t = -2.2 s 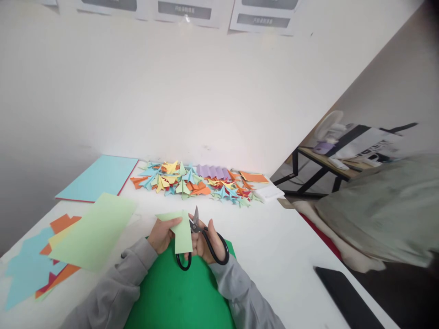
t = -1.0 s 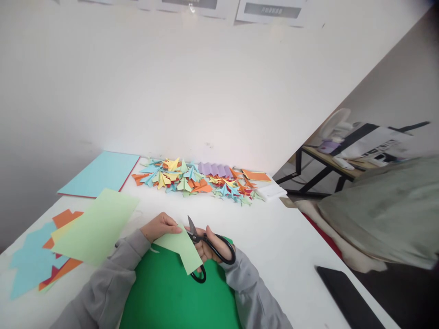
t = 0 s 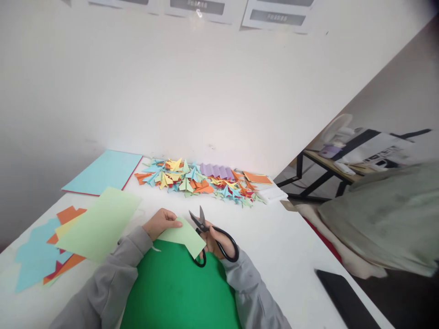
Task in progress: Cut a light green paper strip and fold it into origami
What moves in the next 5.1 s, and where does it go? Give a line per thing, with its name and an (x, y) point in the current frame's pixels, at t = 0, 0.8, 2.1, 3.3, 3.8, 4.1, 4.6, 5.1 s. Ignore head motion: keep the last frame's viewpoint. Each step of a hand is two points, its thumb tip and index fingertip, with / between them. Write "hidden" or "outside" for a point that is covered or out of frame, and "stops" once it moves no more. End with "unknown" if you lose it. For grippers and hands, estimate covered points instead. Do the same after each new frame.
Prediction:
black-handled scissors: (209, 234) (210, 249) (205, 239) (212, 227) (231, 228) (238, 229) stops
left hand: (182, 226)/(179, 228) (180, 218)/(180, 227) (181, 226)/(184, 232) (184, 224)/(182, 230) (181, 227)/(185, 222) stops
right hand: (209, 225)/(191, 218) (216, 234)/(191, 233) (203, 217)/(183, 226) (220, 210)/(195, 211) (221, 223)/(225, 219) (236, 231)/(242, 224) (235, 229)/(243, 224) (233, 229)/(240, 223)

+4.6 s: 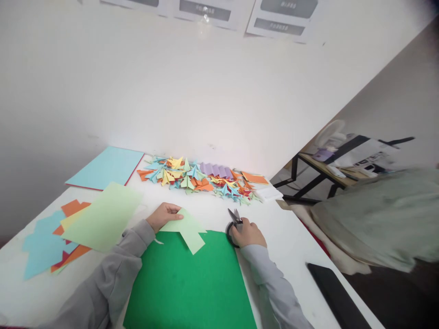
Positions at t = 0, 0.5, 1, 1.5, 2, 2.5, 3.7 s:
folded light green paper: (187, 226) (186, 226) (187, 225) (187, 223) (205, 207) (207, 203) (197, 209)
light green paper strip offcut: hidden hidden hidden hidden (171, 228) (112, 219) (121, 222)
left hand: (184, 218)/(188, 212) (184, 216)/(188, 213) (185, 215)/(187, 212) (187, 216)/(187, 208) (172, 211)/(171, 205) (111, 212)/(104, 205) (194, 204)/(197, 200)
right hand: (234, 224)/(241, 220) (232, 224)/(239, 219) (230, 222)/(234, 219) (193, 215)/(195, 225) (217, 207)/(214, 210) (212, 210)/(214, 214) (208, 209)/(205, 213)

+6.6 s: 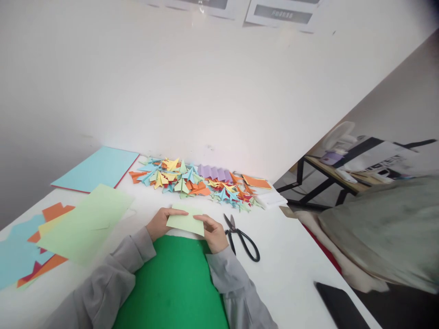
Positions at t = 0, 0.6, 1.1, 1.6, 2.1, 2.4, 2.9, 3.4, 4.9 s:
left hand: (185, 226)/(190, 215) (188, 222)/(190, 219) (189, 217)/(192, 216) unknown
right hand: (194, 230)/(195, 218) (193, 226)/(193, 219) (194, 221)/(195, 221) (193, 222)/(193, 227) (195, 220)/(199, 220) (195, 219)/(198, 218) (193, 220)/(195, 222) (194, 221)/(196, 221) (196, 219)/(197, 225)

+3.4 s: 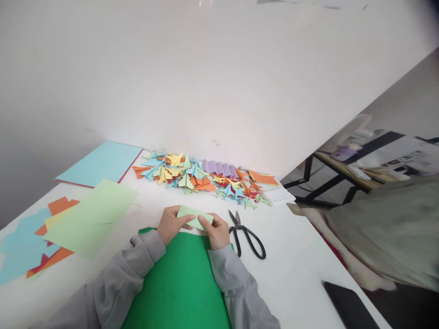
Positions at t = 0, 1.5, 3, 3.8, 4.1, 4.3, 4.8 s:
folded light green paper: (195, 218) (195, 218) (195, 237) (197, 226) (198, 225) (205, 221) (199, 224)
left hand: (196, 216)/(194, 214) (195, 215)/(194, 214) (197, 217)/(188, 228) (196, 218)/(188, 218) (189, 206)/(186, 215) (181, 199)/(181, 207) (197, 214)/(194, 226)
right hand: (199, 217)/(201, 218) (201, 215)/(202, 221) (194, 228)/(198, 232) (199, 219)/(200, 223) (202, 217)/(204, 221) (207, 215)/(209, 220) (202, 217)/(203, 221)

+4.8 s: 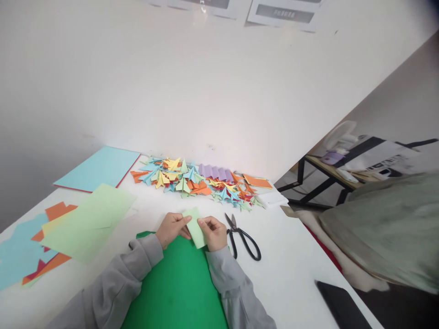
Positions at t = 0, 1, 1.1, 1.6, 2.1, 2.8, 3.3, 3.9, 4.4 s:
left hand: (193, 217)/(191, 229) (196, 224)/(188, 232) (196, 223)/(189, 232) (198, 224)/(193, 235) (198, 224)/(195, 235) (194, 221)/(193, 230) (194, 223)/(192, 232) (198, 230)/(193, 238) (198, 230)/(193, 239)
right hand: (198, 220)/(199, 224) (199, 220)/(199, 225) (199, 220)/(199, 224) (201, 219)/(201, 223) (200, 219)/(200, 222) (211, 213)/(203, 220) (201, 221)/(202, 229) (199, 222)/(200, 234) (200, 220)/(200, 233)

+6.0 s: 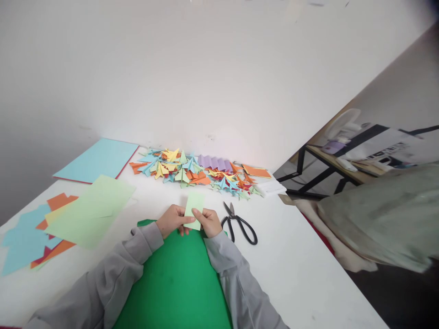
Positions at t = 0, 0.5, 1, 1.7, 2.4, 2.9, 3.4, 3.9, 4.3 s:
folded light green paper: (194, 211) (196, 209) (197, 208) (199, 206) (194, 213) (188, 217) (187, 219) (185, 219) (193, 217)
left hand: (198, 219)/(194, 225) (198, 218)/(186, 227) (194, 209)/(190, 219) (192, 210)/(185, 220) (192, 208)/(186, 217) (188, 204)/(183, 210) (186, 201)/(180, 208) (181, 197)/(177, 208) (188, 202)/(183, 207)
right hand: (194, 210)/(195, 223) (196, 208)/(198, 221) (197, 208)/(195, 219) (198, 205)/(200, 218) (194, 212)/(190, 221) (187, 217)/(189, 229) (186, 218)/(189, 231) (184, 218)/(182, 226) (199, 209)/(196, 223)

